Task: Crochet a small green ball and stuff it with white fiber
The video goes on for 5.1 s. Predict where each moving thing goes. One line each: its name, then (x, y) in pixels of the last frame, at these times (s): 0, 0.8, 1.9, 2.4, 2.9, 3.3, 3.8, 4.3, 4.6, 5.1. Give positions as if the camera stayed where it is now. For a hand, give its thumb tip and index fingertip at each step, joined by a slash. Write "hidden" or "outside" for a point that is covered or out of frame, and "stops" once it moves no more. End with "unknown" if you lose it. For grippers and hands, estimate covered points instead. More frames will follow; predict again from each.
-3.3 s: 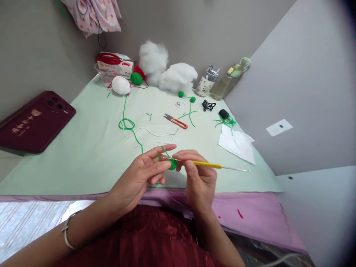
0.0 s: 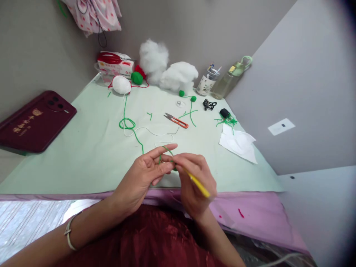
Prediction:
yellow-handled crochet hook: (199, 185) (219, 167) (221, 180) (218, 165) (220, 170) (220, 166) (224, 167) (212, 157) (220, 179) (211, 166)
small green crochet piece: (175, 167) (173, 163) (171, 164) (172, 164) (170, 164) (170, 162) (170, 159) (174, 165) stops
right hand: (179, 166)/(172, 161) (195, 162)/(185, 160) (196, 167)/(185, 164) (199, 162)/(188, 163) (194, 166)/(183, 165) (199, 163)/(189, 161) (197, 161)/(188, 159) (199, 155)/(189, 160) (189, 170)/(180, 164) (190, 159)/(180, 160)

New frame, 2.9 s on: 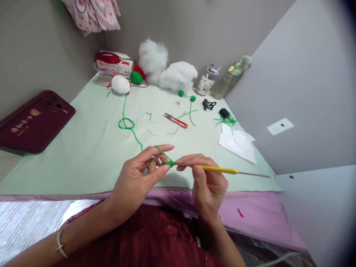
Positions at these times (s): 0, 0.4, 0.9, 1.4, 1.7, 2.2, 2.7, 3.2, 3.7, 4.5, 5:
yellow-handled crochet hook: (219, 170) (219, 165) (223, 166) (211, 156) (220, 179) (210, 165) (209, 164) (219, 168) (212, 165) (212, 156) (189, 200)
left hand: (170, 164)/(172, 150) (172, 159)/(173, 145) (172, 157)/(177, 148) (174, 161)/(176, 149) (173, 161)/(174, 149) (174, 159)/(175, 145) (173, 159)/(175, 148) (172, 163)/(174, 150) (173, 162)/(175, 146) (175, 162)/(178, 150) (177, 161)/(176, 145)
right hand: (193, 166)/(182, 165) (199, 162)/(188, 161) (197, 161)/(187, 159) (199, 155)/(188, 159) (188, 170)/(179, 164) (189, 159)/(180, 160) (191, 159)/(182, 160) (194, 164)/(183, 161) (195, 160)/(184, 162) (198, 156)/(188, 158) (179, 171)/(171, 164)

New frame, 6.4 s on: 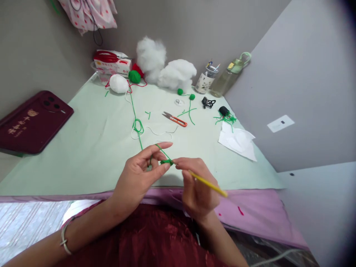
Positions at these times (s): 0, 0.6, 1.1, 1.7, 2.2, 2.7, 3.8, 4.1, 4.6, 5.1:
yellow-handled crochet hook: (211, 185) (205, 176) (210, 164) (210, 159) (225, 164) (224, 165) (212, 163) (212, 160) (224, 184) (214, 162)
small green crochet piece: (169, 162) (174, 163) (173, 162) (174, 166) (173, 165) (174, 166) (176, 169) (176, 167) (170, 163) (171, 163)
left hand: (173, 162)/(171, 145) (176, 161)/(176, 146) (176, 162)/(176, 147) (175, 164)/(179, 148) (176, 162)/(177, 150) (176, 163)/(177, 152) (178, 167)/(176, 143) (177, 167)/(170, 138) (173, 167)/(165, 135) (173, 160)/(172, 142)
right hand: (180, 172)/(172, 164) (180, 165)/(173, 160) (188, 159)/(180, 157) (196, 157)/(187, 161) (209, 160)/(198, 162) (204, 162)/(193, 164) (195, 162)/(185, 165) (198, 159)/(188, 162) (193, 173)/(185, 168) (196, 159)/(185, 159)

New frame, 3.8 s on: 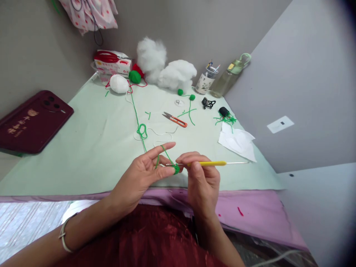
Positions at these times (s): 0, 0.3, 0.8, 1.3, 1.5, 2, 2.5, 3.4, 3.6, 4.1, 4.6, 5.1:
yellow-handled crochet hook: (211, 163) (211, 161) (223, 184) (213, 162) (207, 178) (209, 166) (220, 172) (188, 205) (220, 177) (202, 191) (208, 159) (213, 158)
small green crochet piece: (175, 169) (175, 167) (169, 163) (170, 163) (173, 162) (172, 163) (169, 162) (171, 163) (167, 161) (171, 165) stops
left hand: (178, 168)/(175, 143) (177, 168)/(169, 139) (172, 167)/(164, 135) (172, 160)/(172, 142) (175, 162)/(172, 139) (174, 160)/(175, 146) (170, 162)/(171, 146) (174, 164)/(171, 142) (170, 158)/(172, 146) (174, 160)/(177, 150) (173, 159)/(175, 150) (171, 161)/(173, 150)
right hand: (194, 162)/(184, 165) (197, 159)/(187, 162) (192, 173)/(184, 168) (195, 159)/(184, 159) (180, 165)/(173, 161) (186, 158)/(179, 158) (192, 166)/(182, 163) (173, 176)/(165, 168) (192, 167)/(182, 162) (182, 169)/(174, 164) (192, 156)/(182, 157) (198, 157)/(187, 159)

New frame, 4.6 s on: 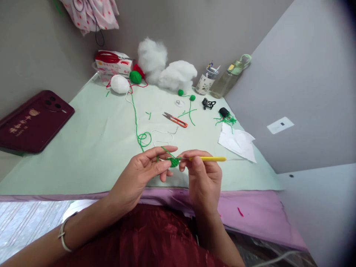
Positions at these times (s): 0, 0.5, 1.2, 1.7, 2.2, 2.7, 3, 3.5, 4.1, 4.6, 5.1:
yellow-handled crochet hook: (210, 159) (216, 158) (222, 178) (204, 189) (210, 158) (211, 196) (183, 203) (212, 178) (209, 178) (190, 190) (205, 168)
small green crochet piece: (174, 162) (173, 163) (167, 158) (173, 164) (173, 162) (169, 160) (173, 163) stops
left hand: (175, 159)/(178, 150) (174, 161)/(176, 150) (172, 158)/(174, 145) (174, 157)/(178, 149) (173, 160)/(175, 148) (173, 161)/(172, 147) (176, 161)/(176, 147) (176, 161)/(175, 142) (177, 159)/(176, 145) (175, 158)/(175, 142) (176, 158)/(172, 138)
right hand: (194, 156)/(185, 157) (200, 157)/(189, 159) (196, 167)/(186, 163) (184, 168)/(176, 162) (195, 156)/(188, 158) (184, 175)/(174, 170) (175, 174)/(168, 167) (186, 166)/(177, 164) (182, 166)/(174, 161) (178, 165)/(172, 159) (182, 160)/(175, 157)

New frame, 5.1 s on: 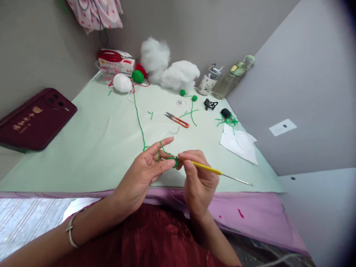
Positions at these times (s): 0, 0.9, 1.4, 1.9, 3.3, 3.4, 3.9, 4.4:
yellow-handled crochet hook: (208, 168) (195, 164) (171, 183) (173, 175) (177, 198) (177, 196) (192, 167) (174, 163)
small green crochet piece: (176, 162) (157, 164) (130, 161) (133, 165) (139, 167) (141, 165) (136, 158) (143, 165)
left hand: (178, 158)/(174, 138) (157, 158)/(159, 133) (126, 156)/(129, 128) (131, 160)/(133, 129) (140, 160)/(144, 139) (140, 160)/(143, 139) (138, 154)/(142, 135) (143, 162)/(146, 140)
right hand: (185, 161)/(178, 157) (172, 158)/(162, 157) (147, 165)/(130, 163) (147, 164)/(133, 164) (151, 174)/(133, 172) (154, 173)/(138, 169) (165, 159)/(149, 161) (155, 158)/(144, 159)

